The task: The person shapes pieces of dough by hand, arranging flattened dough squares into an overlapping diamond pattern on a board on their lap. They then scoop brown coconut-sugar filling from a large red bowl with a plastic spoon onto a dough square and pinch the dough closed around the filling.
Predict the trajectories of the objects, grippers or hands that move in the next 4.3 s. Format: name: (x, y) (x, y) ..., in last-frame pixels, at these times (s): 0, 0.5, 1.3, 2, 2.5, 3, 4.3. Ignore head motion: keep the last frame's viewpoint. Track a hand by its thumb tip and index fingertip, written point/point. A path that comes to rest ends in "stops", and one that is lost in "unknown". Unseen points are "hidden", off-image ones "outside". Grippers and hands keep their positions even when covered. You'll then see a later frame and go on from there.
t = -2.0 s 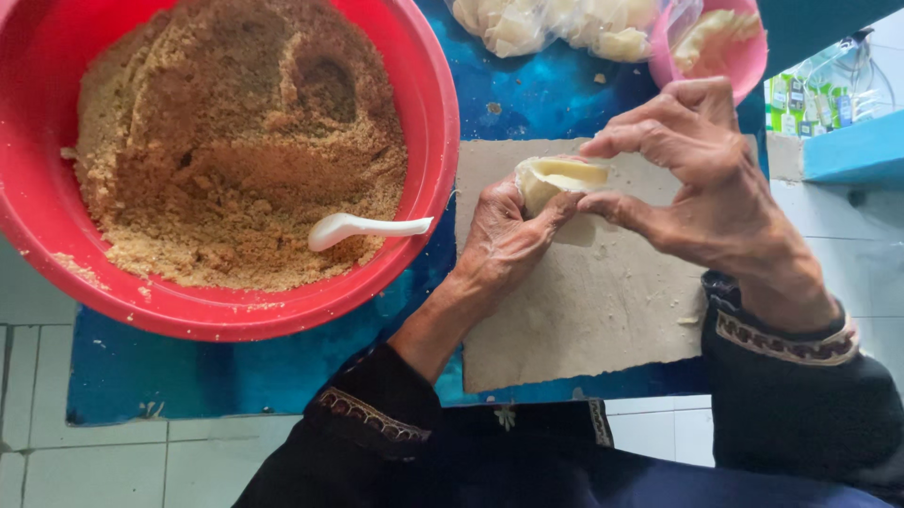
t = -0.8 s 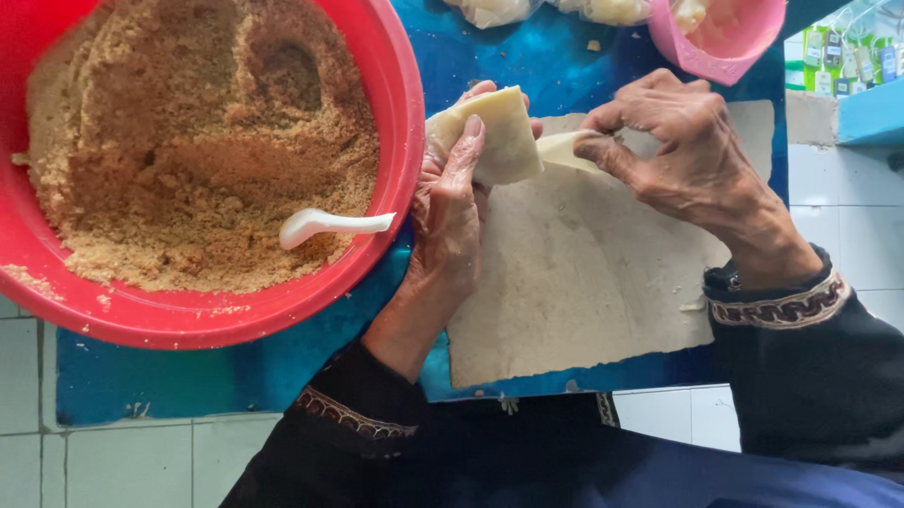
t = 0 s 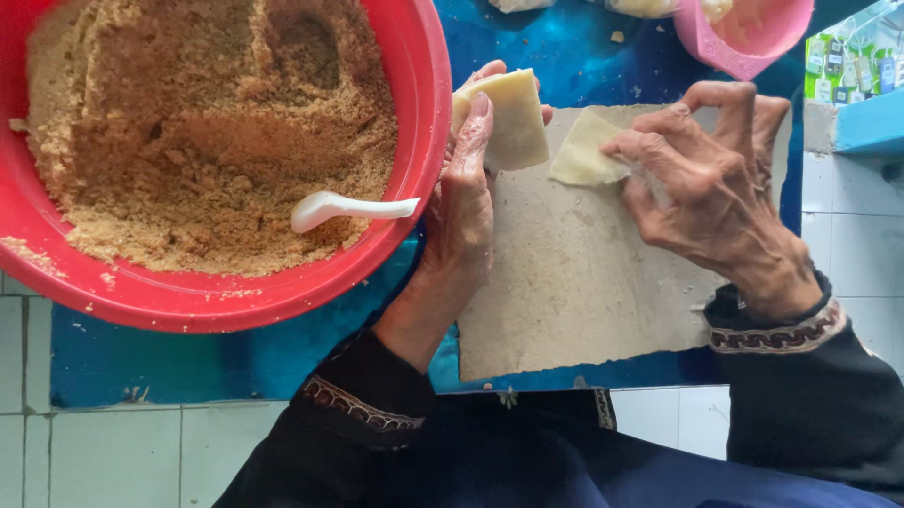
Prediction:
stack of dough wrappers: (506, 120) (550, 126) (572, 147) (580, 165) (577, 181) (576, 167) (541, 136)
thin dough wrapper: (588, 152) (610, 148) stops
thin dough wrapper: hidden hidden hidden (595, 162) (592, 151) (672, 122) (614, 188)
left hand: (481, 99)/(499, 65) (515, 118)/(540, 76) (586, 189)/(567, 103) (591, 194)/(588, 115) (581, 164)/(600, 135) (558, 138)/(584, 123) (516, 113)/(537, 79)
right hand: (633, 178)/(618, 150) (616, 172)/(624, 152) (584, 198)/(590, 166) (624, 178)/(626, 160) (613, 181)/(621, 147) (736, 112)/(703, 111) (625, 229)/(623, 210)

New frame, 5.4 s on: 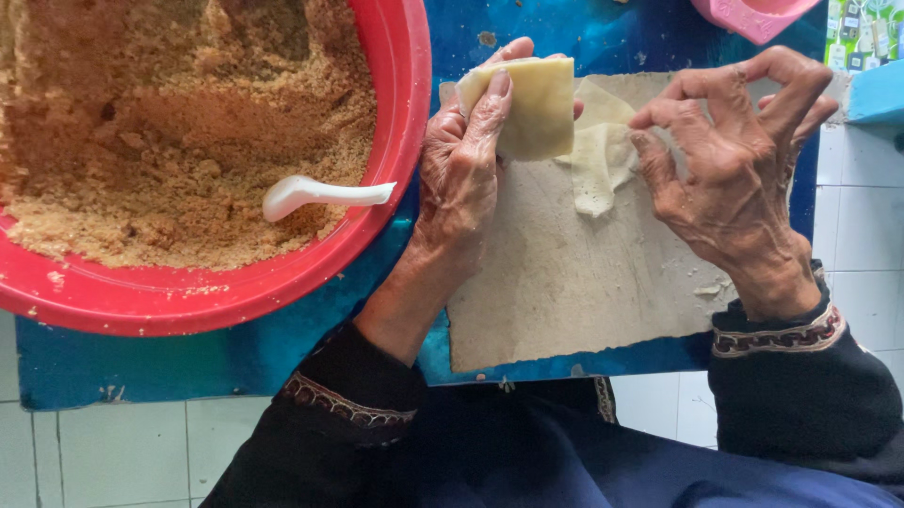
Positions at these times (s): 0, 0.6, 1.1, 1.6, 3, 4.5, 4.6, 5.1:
stack of dough wrappers: (527, 107) (527, 106) (527, 105) (512, 98) (519, 102) (576, 115) (577, 130) (524, 91)
thin dough wrapper: (600, 165) (595, 173) (623, 199) (595, 164) (599, 158) stops
thin dough wrapper: hidden hidden hidden hidden hidden (566, 128) (587, 129) (751, 64)
left hand: (500, 81)/(525, 42) (499, 77)/(524, 39) (498, 76)/(524, 34) (481, 69)/(502, 28) (492, 71)/(515, 35) (569, 136)/(580, 76) (568, 136)/(583, 80) (495, 90)/(509, 36)
right hand: (651, 156)/(648, 142) (628, 152)/(627, 138) (647, 187)/(644, 160) (630, 143)/(630, 113) (651, 143)/(645, 139) (583, 169)/(602, 142) (594, 149)/(612, 128) (777, 66)/(787, 48)

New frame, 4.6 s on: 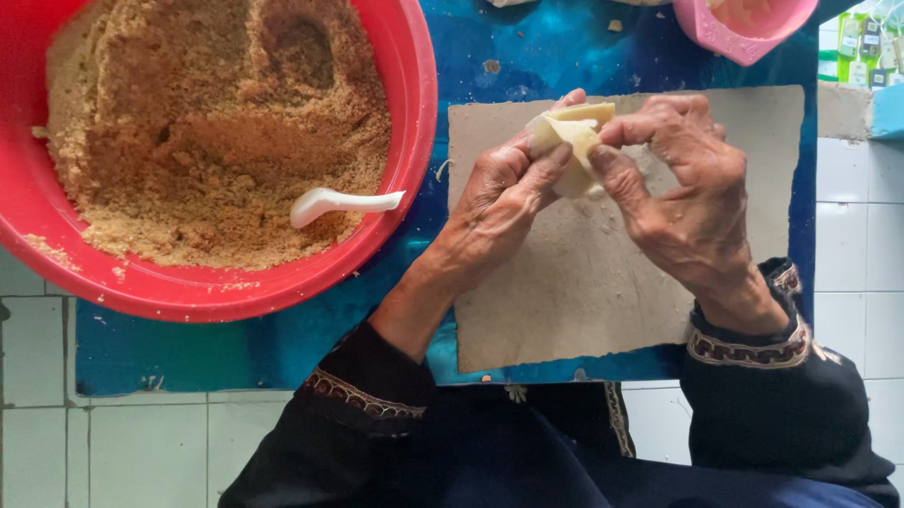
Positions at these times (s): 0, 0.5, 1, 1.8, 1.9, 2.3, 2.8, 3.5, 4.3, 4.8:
stack of dough wrappers: (576, 144) (527, 110) (529, 113) (534, 115) (533, 115) (535, 116) (536, 117) (562, 128) (576, 129) (568, 128)
thin dough wrapper: (573, 138) (713, 81) (598, 159) (583, 179) stops
thin dough wrapper: hidden hidden hidden hidden hidden hidden hidden hidden (565, 121) (572, 154)
left hand: (566, 149)/(582, 99) (500, 109)/(513, 61) (500, 101)/(516, 57) (502, 102)/(523, 60) (502, 100)/(524, 59) (501, 99)/(522, 59) (502, 102)/(523, 58) (513, 115)/(548, 69) (573, 153)/(569, 82) (566, 140)/(567, 84)
right hand: (589, 160)/(606, 140) (755, 82)/(764, 67) (616, 201)/(624, 186) (635, 158)/(630, 147) (633, 145)/(625, 135) (638, 154)/(627, 139) (635, 154)/(631, 143) (578, 169)/(588, 138) (588, 160)/(592, 139) (586, 164)/(595, 144)

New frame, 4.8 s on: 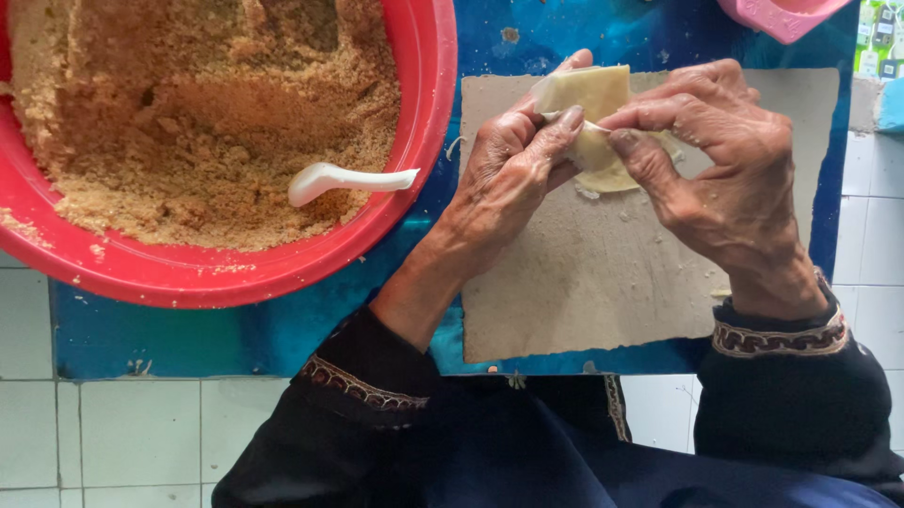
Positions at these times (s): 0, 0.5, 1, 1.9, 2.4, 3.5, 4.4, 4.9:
stack of dough wrappers: (588, 107) (588, 114) (613, 152) (578, 117) (560, 95) stops
thin dough wrapper: (590, 135) (595, 126) (724, 88) (734, 148) (621, 147) (627, 146) (618, 150) (653, 158)
left hand: (586, 120)/(587, 59) (596, 145)/(604, 74) (585, 155)/(623, 102) (572, 128)/(588, 62) (549, 111)/(555, 34) (543, 105)/(549, 35) (545, 99)/(554, 36) (547, 95)/(561, 33)
right hand: (606, 146)/(618, 125) (602, 155)/(621, 106) (790, 62)/(762, 55) (787, 134)/(766, 131) (623, 172)/(623, 157) (638, 95)/(629, 91) (643, 114)/(643, 108) (647, 148)/(633, 128)

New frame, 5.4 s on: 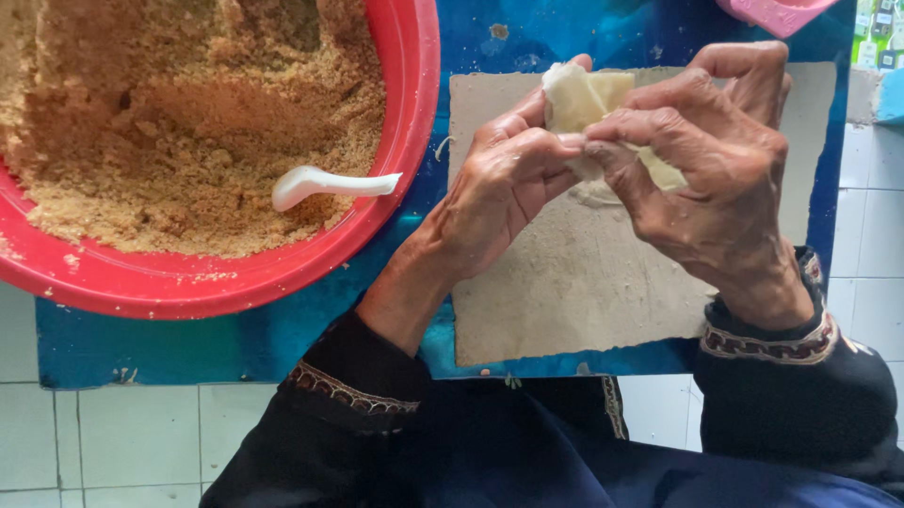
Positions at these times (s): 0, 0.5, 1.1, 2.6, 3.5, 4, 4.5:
stack of dough wrappers: (586, 110) (578, 122) (567, 112) (563, 111) (595, 122) (587, 141) (583, 135)
thin dough wrapper: hidden (600, 103) (752, 120) (616, 179) (647, 181) stops
thin dough wrapper: hidden hidden hidden hidden hidden (607, 164) (637, 150)
left hand: (565, 140)/(583, 66) (577, 126)/(602, 82) (537, 92)/(565, 53) (534, 93)/(562, 47) (589, 145)/(586, 68) (594, 154)/(604, 76) (578, 146)/(595, 57)
right hand: (589, 159)/(600, 130) (592, 158)/(615, 124) (818, 103)/(800, 79) (636, 160)/(648, 147) (601, 174)/(619, 147) (622, 176)/(622, 148) (683, 143)/(676, 126)

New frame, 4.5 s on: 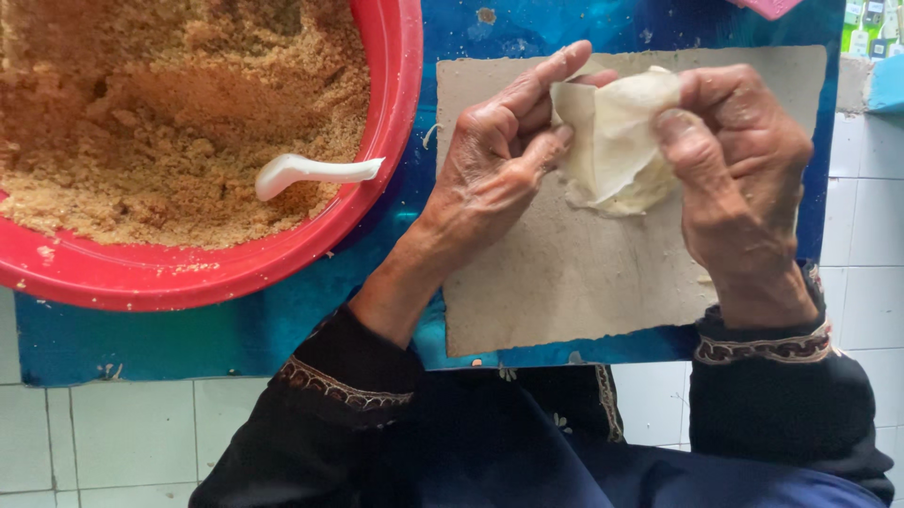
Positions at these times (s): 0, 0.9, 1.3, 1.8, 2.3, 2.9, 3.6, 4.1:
stack of dough wrappers: (573, 120) (555, 113) (557, 115) (565, 116) (580, 134) (602, 124) (618, 225) (613, 198)
thin dough wrapper: (627, 133) (738, 120) (626, 181) (616, 197) (616, 197) (616, 197) hidden hidden
left hand: (568, 131)/(585, 39) (553, 111)/(556, 34) (555, 109)/(562, 37) (533, 84)/(558, 26) (560, 101)/(578, 29) (581, 135)/(584, 68) (583, 133)/(588, 71) (586, 143)/(595, 81)
right hand: (673, 125)/(666, 109) (754, 119)/(770, 97) (633, 194)/(642, 196) (621, 220)/(644, 193) (590, 137)/(597, 99) (634, 140)/(640, 112) (634, 230)/(629, 211) (624, 200)/(633, 168)

